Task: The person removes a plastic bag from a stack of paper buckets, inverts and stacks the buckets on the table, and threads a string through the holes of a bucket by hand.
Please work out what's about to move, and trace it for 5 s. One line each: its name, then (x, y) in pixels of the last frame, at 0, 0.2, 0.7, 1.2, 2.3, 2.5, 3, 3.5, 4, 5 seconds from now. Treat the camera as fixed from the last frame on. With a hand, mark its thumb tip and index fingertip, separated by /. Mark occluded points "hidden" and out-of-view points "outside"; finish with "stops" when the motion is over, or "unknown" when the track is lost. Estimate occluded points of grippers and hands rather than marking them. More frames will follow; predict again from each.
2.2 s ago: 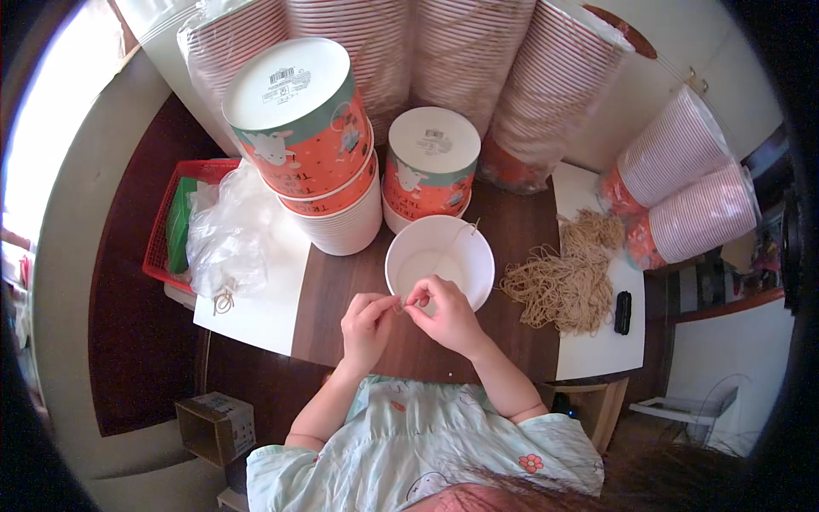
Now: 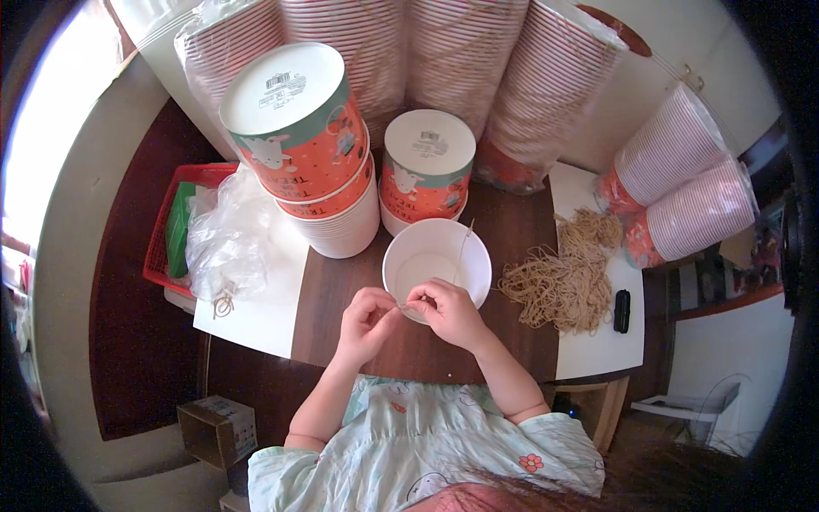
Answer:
orange paper bucket with white interior: (436, 268) (437, 269) (436, 269) (431, 271) (429, 268) (429, 269) (428, 272) (428, 300) (340, 303) (322, 294)
tan twine string: (407, 307) (400, 306) (398, 307) (403, 313) (428, 303) (425, 305) (443, 309) (462, 314) (416, 304) (368, 292)
left hand: (396, 312)/(394, 307) (380, 302)/(379, 300) (376, 298)/(372, 300) (381, 305)/(380, 304) (398, 319)/(394, 311) (397, 319)/(393, 311) (396, 317)/(389, 317) (381, 302)/(372, 311) (312, 348)/(306, 353) (305, 341)/(295, 329)
right hand: (413, 302)/(414, 299) (413, 306)/(415, 302) (416, 305)/(417, 303) (412, 308)/(413, 306) (431, 299)/(441, 288) (426, 302)/(431, 295) (450, 301)/(457, 292) (428, 361)/(433, 353) (358, 390)/(357, 384) (370, 342)/(364, 324)

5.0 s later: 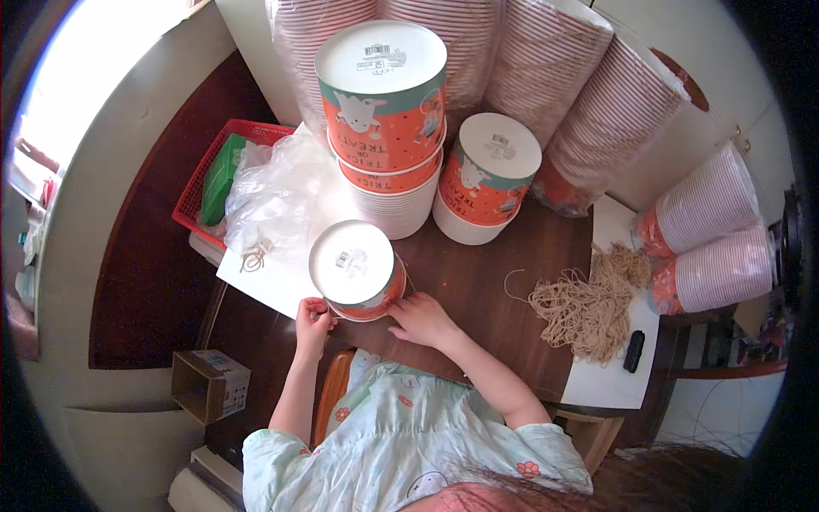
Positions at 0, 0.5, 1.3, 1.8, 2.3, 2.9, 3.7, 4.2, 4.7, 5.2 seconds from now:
orange paper bucket with white interior: (358, 271) (314, 253) stops
orange paper bucket with white interior: (383, 97) (383, 97) (383, 97) (364, 35) (466, 297) (471, 336) (465, 361) (440, 356) (446, 369) (462, 345)
tan twine string: (408, 278) (391, 285) (362, 298) stops
left hand: (328, 315)/(321, 300) (301, 305)/(293, 292) (362, 162)/(319, 101) (290, 93)/(270, 77) (394, 297)/(402, 299) (418, 313)/(431, 305) (441, 306)/(447, 301) (441, 307)/(435, 300) (454, 322)/(444, 312) (434, 307)/(428, 301)
right hand: (394, 328)/(393, 309) (356, 308)/(350, 292) (378, 344)/(375, 328) (409, 351)/(409, 337) (536, 345)/(523, 300) (524, 364)/(533, 320) (524, 409)/(534, 344) (501, 342)/(492, 330) (464, 317)/(460, 317) (510, 270)/(519, 274)

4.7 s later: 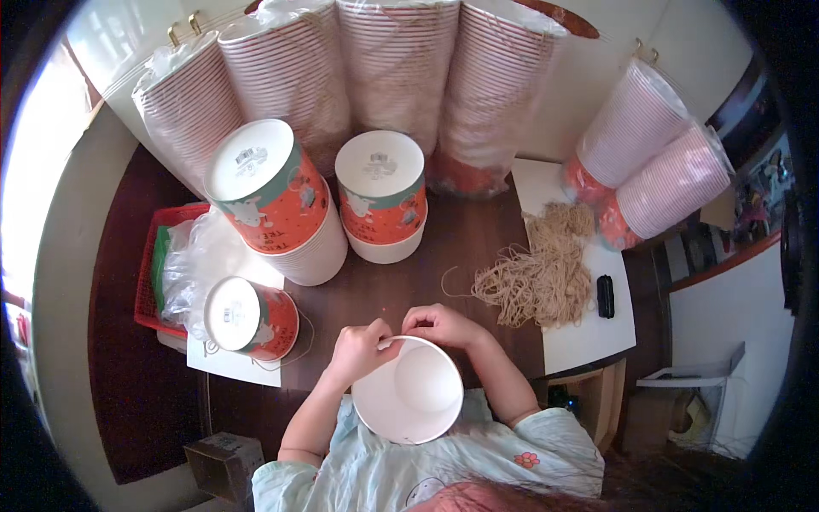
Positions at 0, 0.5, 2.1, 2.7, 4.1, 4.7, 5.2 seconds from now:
orange paper bucket with white interior: (407, 388) (412, 362) hidden (437, 335) stops
tan twine string: (449, 293) (446, 288) (460, 316) (460, 315) (389, 335) stops
left hand: (398, 343)/(385, 337) (373, 336)/(365, 332) unknown
right hand: (407, 335)/(404, 335) (446, 269)/(457, 269) (403, 346)/(403, 340) (397, 344)/(397, 338) (404, 337)/(399, 333) (395, 352)/(390, 347) (389, 344)/(390, 336)

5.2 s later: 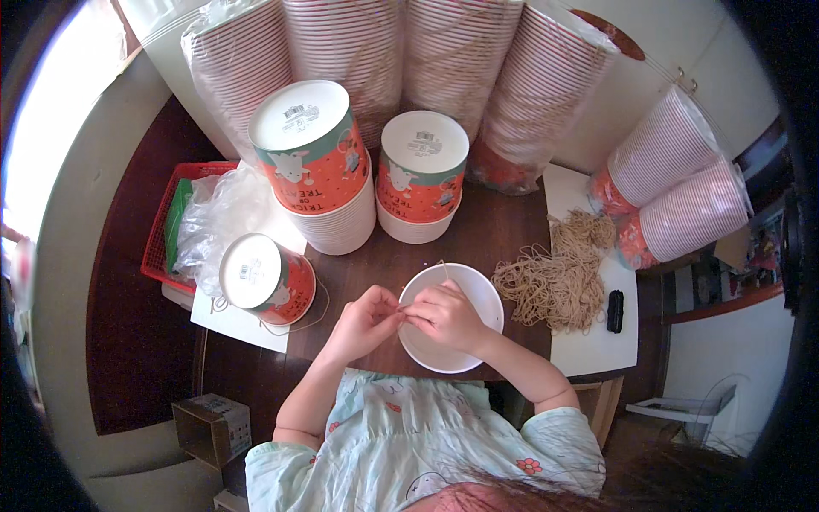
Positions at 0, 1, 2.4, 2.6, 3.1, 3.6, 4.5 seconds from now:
left hand: (400, 317)/(393, 308) (389, 315)/(393, 306) (395, 318)/(399, 315) (397, 323)/(397, 319) (375, 302)/(374, 305) (382, 306)/(382, 311) (391, 316)/(387, 310)
right hand: (407, 322)/(410, 314) (408, 319)/(410, 315) (409, 321)/(412, 316) (409, 319)/(413, 313) (409, 317)/(415, 311) (413, 316)/(417, 313) (412, 309)/(422, 288)

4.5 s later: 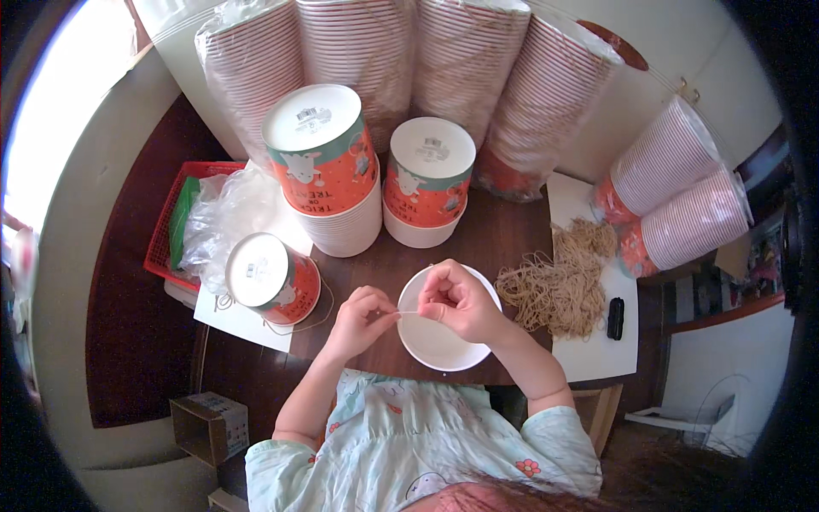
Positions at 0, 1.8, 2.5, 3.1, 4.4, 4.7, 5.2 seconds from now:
orange paper bucket with white interior: (448, 319) (445, 325) (444, 325) (441, 326) (456, 279) stops
tan twine string: (409, 312) (494, 312) (434, 305) (430, 289) (414, 305) stops
left hand: (396, 318)/(391, 312) (432, 340)/(435, 325) (418, 313)/(417, 308) (403, 282)/(410, 276) (406, 311)/(408, 303) (410, 313)/(409, 304) (415, 316)/(410, 305)
right hand: (418, 311)/(428, 290) (502, 311)/(492, 272) (435, 311)/(437, 284) (430, 290)/(435, 294) (423, 305)/(420, 302) stops

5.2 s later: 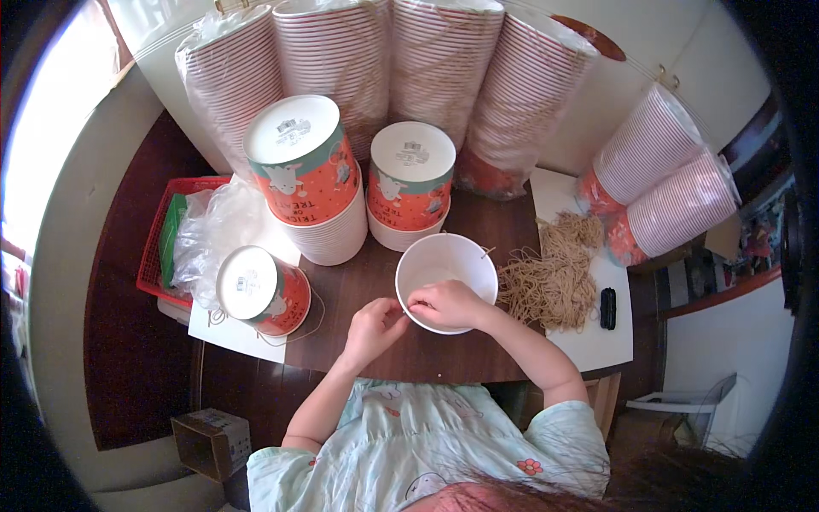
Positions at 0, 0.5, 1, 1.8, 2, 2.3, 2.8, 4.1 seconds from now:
left hand: (405, 319)/(400, 309) (404, 320)/(400, 313) (402, 317)/(398, 308) (404, 301)/(405, 292) (415, 308)/(414, 303) (410, 305)/(410, 304) (405, 303)/(406, 303) (403, 304)/(403, 303)
right hand: (414, 309)/(411, 306) (415, 310)/(412, 308) (416, 309)/(414, 306) (429, 303)/(425, 295) (426, 302)/(422, 295) (424, 305)/(419, 299) (414, 308)/(415, 297) (416, 298)/(417, 293)

